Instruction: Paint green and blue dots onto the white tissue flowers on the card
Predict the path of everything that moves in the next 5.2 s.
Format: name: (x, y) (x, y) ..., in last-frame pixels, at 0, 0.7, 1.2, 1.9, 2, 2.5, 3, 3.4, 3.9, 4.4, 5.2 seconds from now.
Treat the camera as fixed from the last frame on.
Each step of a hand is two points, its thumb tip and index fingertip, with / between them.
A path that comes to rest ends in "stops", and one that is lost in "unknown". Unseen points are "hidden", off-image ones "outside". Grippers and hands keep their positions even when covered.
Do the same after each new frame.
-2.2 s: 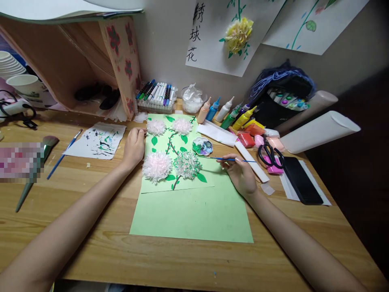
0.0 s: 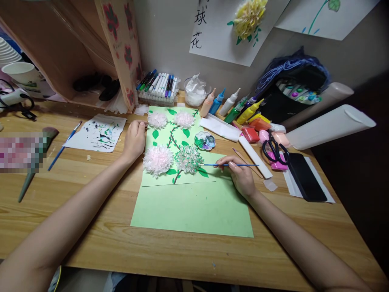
thin blue paintbrush: (229, 165) (230, 164) (236, 154) (235, 148) (234, 147) (225, 133) (227, 134) (227, 137) (232, 138) (226, 137) (228, 135)
left hand: (141, 122)/(148, 126) (140, 122)/(146, 126) (150, 130)/(146, 132) (143, 133)/(136, 140) (142, 133)/(135, 141) (140, 130)/(138, 136) (132, 129)/(132, 140) (133, 129)/(126, 141) (134, 130)/(129, 142) (135, 130)/(131, 143) (136, 130)/(133, 143)
right hand: (228, 162)/(219, 165) (232, 161)/(222, 164) (242, 150)/(236, 152) (245, 146)/(239, 147) (243, 144)/(237, 146) (226, 130)/(221, 132) (226, 132)/(221, 134) (229, 133)/(223, 133) (227, 135)/(221, 137) (223, 136)/(218, 138) (230, 132)/(224, 133)

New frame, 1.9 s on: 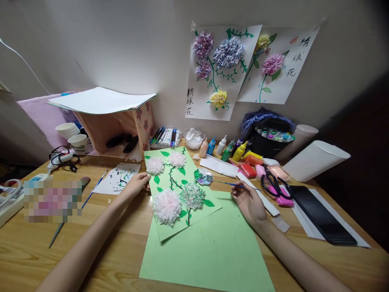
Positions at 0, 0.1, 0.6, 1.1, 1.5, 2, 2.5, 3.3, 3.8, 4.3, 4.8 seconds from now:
thin blue paintbrush: (235, 185) (234, 184) (223, 172) (226, 173) (226, 175) (230, 176) (225, 175) (227, 173) (231, 218) (229, 222) (227, 220)
left hand: (156, 176)/(150, 182) (155, 177)/(149, 183) (153, 174)/(152, 178) (147, 173)/(147, 182) (148, 173)/(142, 183) (149, 174)/(144, 184) (149, 174)/(146, 185) (150, 174)/(147, 185) (153, 175)/(153, 187) stops
right hand: (243, 183)/(239, 184) (241, 182)/(236, 183) (223, 169)/(220, 171) (224, 171)/(221, 173) (226, 172)/(222, 171) (225, 174)/(221, 176) (222, 174)/(218, 176) (227, 171)/(223, 172) (223, 216)/(218, 220) (220, 218)/(214, 222) (219, 217)/(212, 220)

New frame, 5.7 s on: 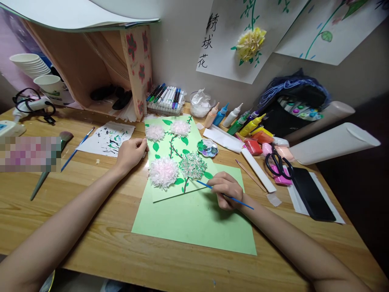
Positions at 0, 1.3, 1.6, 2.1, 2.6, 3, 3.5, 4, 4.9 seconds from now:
thin blue paintbrush: (224, 194) (237, 156) (233, 190) (218, 197) (218, 198) (221, 199) (227, 194) (229, 155) (231, 154)
right hand: (215, 190)/(211, 195) (233, 153)/(228, 154) (223, 186)/(218, 188) (211, 192)/(203, 196) (212, 193)/(204, 198) (212, 193)/(206, 200) (215, 190)/(211, 194) (223, 152)/(218, 151) (225, 150)/(219, 151)

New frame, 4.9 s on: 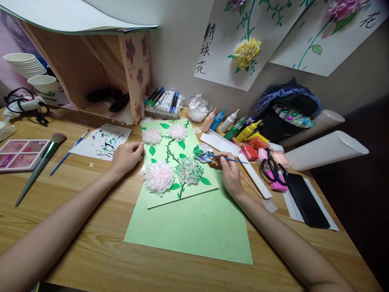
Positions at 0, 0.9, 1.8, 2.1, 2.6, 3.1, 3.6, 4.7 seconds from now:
thin blue paintbrush: (227, 160) (229, 158) (213, 198) (211, 200) (213, 200) (209, 199) stops
right hand: (221, 156)/(216, 156) (222, 155)/(217, 156) (207, 194)/(196, 195) (205, 196)/(193, 196) (206, 196)/(195, 196) (202, 194)/(192, 195) (202, 194)/(193, 194) (203, 196)/(195, 198)

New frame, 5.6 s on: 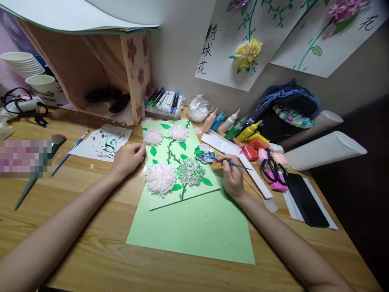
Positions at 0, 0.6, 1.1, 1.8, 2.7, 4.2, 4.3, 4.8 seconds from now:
thin blue paintbrush: (231, 164) (226, 162) (230, 161) (229, 159) (241, 174) (217, 202) (221, 200) (223, 183)
right hand: (224, 161)/(218, 160) (221, 159)/(215, 159) (224, 157)/(218, 157) (223, 157)/(217, 157) (237, 170)/(231, 172) (208, 199)/(201, 202) (212, 198)/(205, 200) (214, 181)/(208, 185)

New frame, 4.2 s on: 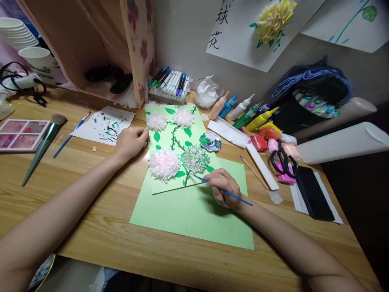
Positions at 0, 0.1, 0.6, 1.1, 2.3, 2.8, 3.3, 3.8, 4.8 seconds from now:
thin blue paintbrush: (222, 190) (225, 188) (229, 171) (230, 172) (238, 152) (233, 150) (234, 147) (243, 146) (224, 189)
right hand: (212, 187)/(205, 189) (216, 185)/(209, 187) (220, 169)/(213, 173) (221, 170)/(214, 174) (233, 149)/(224, 152) (227, 147)/(218, 149) (229, 144)/(220, 146) (239, 142)/(231, 144) (214, 182)/(206, 185)

